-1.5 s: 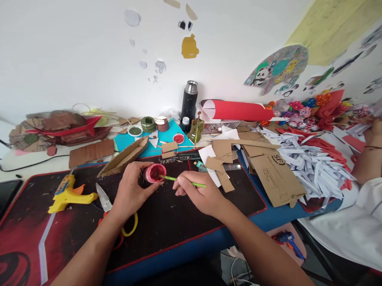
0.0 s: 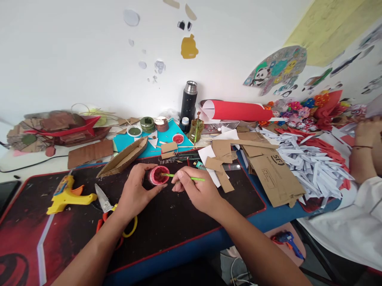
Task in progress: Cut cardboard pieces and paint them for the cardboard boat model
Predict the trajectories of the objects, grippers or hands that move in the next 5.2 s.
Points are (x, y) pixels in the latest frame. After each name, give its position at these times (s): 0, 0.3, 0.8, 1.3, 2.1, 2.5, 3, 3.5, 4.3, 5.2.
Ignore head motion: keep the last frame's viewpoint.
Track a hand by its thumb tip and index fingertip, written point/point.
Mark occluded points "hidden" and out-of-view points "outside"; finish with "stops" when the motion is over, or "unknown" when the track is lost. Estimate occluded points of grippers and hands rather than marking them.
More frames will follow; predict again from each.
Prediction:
red paint jar: (159, 176) (157, 174) (159, 175) (158, 175) (157, 174) (157, 174) (157, 174) (157, 174) (146, 153) (160, 131)
green paintbrush: (183, 177) (184, 179) (183, 176) (181, 179) (187, 177) (185, 180) (186, 180) (185, 179) (168, 153) (175, 128)
left hand: (163, 180)/(156, 167) (162, 180)/(155, 167) (163, 180)/(156, 167) (163, 180)/(155, 167) (163, 179)/(155, 166) (161, 179)/(155, 167) (161, 179)/(155, 167) (161, 179)/(155, 167) (156, 158)/(145, 147) (165, 135)/(158, 132)
right hand: (178, 172)/(173, 187) (178, 173)/(174, 188) (178, 171)/(174, 186) (176, 173)/(173, 188) (183, 172)/(174, 184) (181, 177)/(172, 184) (182, 181)/(173, 184) (180, 179)/(173, 184) (168, 203)/(164, 202) (160, 216)/(158, 218)

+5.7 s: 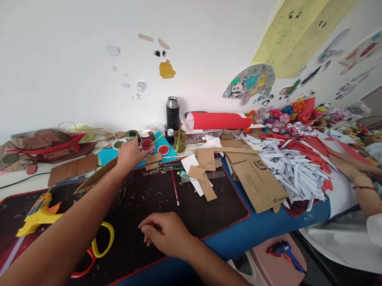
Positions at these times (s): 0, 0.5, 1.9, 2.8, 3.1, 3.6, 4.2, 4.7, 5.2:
small cardboard rectangle: (152, 166) (152, 166) (152, 165) (141, 186) (139, 186) (128, 181) (129, 185) (127, 186) (143, 204)
red pencil: (175, 187) (175, 187) (176, 185) (164, 189) (172, 181) hidden hidden (154, 179) (164, 185)
left hand: (153, 149)/(140, 141) (123, 169)/(117, 184) (148, 169)/(148, 167) (140, 193)/(142, 189) (140, 192)/(142, 187) (129, 186)/(134, 179) (129, 186)/(138, 181) (127, 185)/(135, 181) (140, 202)/(145, 193)
right hand: (139, 228)/(136, 232) (139, 229)/(137, 233) (173, 193)/(179, 189) (166, 196)/(167, 194) (175, 185)/(180, 187) (135, 175)/(143, 182) (140, 178)/(144, 186) (143, 188)/(148, 197) (176, 190)/(174, 190)

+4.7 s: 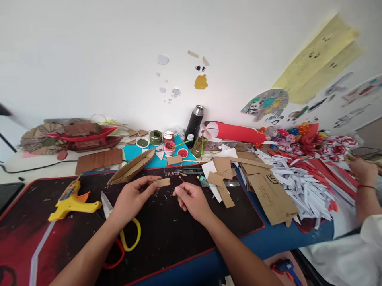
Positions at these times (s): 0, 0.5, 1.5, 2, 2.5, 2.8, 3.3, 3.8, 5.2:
small cardboard rectangle: (163, 183) (169, 203) stops
red pencil: (182, 180) (191, 187) (195, 187) stops
long cardboard strip: (225, 195) (225, 195) (224, 192) (223, 192) (222, 192) (224, 194) (237, 193) (206, 192) (135, 173)
notched cardboard scrap: (215, 179) (215, 179) (214, 184) (214, 194) (212, 197) (214, 198) (215, 198) hidden (216, 198)
left hand: (159, 182)/(161, 179) (163, 201)/(164, 193) (206, 185)/(212, 180) (203, 191)/(208, 189) (200, 196)/(206, 192) (203, 197)/(210, 193) (209, 199)/(213, 190) (205, 195)/(196, 201) (147, 167)/(143, 175)
right hand: (174, 187)/(175, 196) (200, 193)/(197, 193) (222, 189)/(221, 185) (219, 193)/(220, 184) (219, 194)/(220, 188) (222, 191)/(223, 190) (237, 186)/(234, 191) (204, 186)/(203, 190) (182, 203)/(179, 210)

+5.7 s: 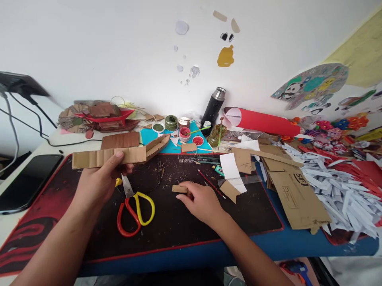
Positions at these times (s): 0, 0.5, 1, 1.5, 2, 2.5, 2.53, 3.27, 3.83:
small cardboard rectangle: (179, 189) (192, 177) stops
long cardboard strip: (110, 157) (91, 161) (57, 167) (23, 177) outside (34, 189) (39, 188) (146, 180) (153, 146)
red and yellow scissors: (132, 200) (132, 200) (128, 201) (130, 200) (131, 200) (145, 199) (145, 199) (174, 198) (190, 176)
left hand: (126, 152)/(121, 150) (109, 153)/(105, 153) (79, 157)/(75, 158) (56, 163)/(47, 168) (38, 170)/(25, 174) (58, 175)/(53, 177) (61, 175)/(58, 177) (158, 176)/(154, 173) (167, 142)/(162, 145)
right hand: (177, 196)/(178, 187) (192, 181)/(191, 174) (127, 234)/(137, 207) (136, 223)/(136, 214) (137, 220)/(136, 210) (144, 211)/(150, 205) (146, 210)/(151, 205) (184, 209)/(175, 202) (196, 173)/(178, 171)

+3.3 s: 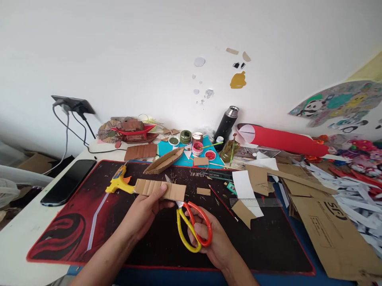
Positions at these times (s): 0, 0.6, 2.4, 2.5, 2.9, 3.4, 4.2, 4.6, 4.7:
long cardboard strip: (160, 190) (169, 158) (167, 162) (167, 162) (167, 162) (168, 163) (170, 165) stops
red and yellow scissors: (184, 211) (201, 190) (191, 191) stops
left hand: (171, 187)/(167, 183) (181, 155)/(176, 157) (179, 159)/(174, 158) unknown
right hand: (193, 224)/(184, 216) (206, 188)/(189, 184) (180, 191)/(178, 186) (180, 190)/(178, 186) (180, 191)/(178, 186) (180, 190)/(179, 187) (186, 192)/(181, 191) (185, 191)/(181, 192) (182, 191)/(181, 192)

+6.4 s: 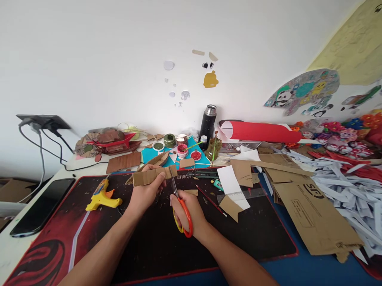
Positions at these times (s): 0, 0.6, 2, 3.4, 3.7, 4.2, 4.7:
red pencil: (211, 201) (211, 201) (211, 201) (211, 201) (211, 201) (204, 195) (198, 189)
long cardboard strip: (155, 176) (159, 184) (172, 182) stops
red and yellow scissors: (179, 200) (179, 203) (188, 194) (180, 199) (176, 198) (168, 195) (160, 202)
small cardboard offcut: hidden hidden hidden (158, 175) (151, 173) (142, 170) (155, 177)
left hand: (167, 171)/(160, 172) (169, 179)/(165, 179) (177, 192)/(169, 195) (158, 172)/(158, 170) (148, 171)/(149, 170) (137, 168)/(139, 166) (154, 176)/(153, 174)

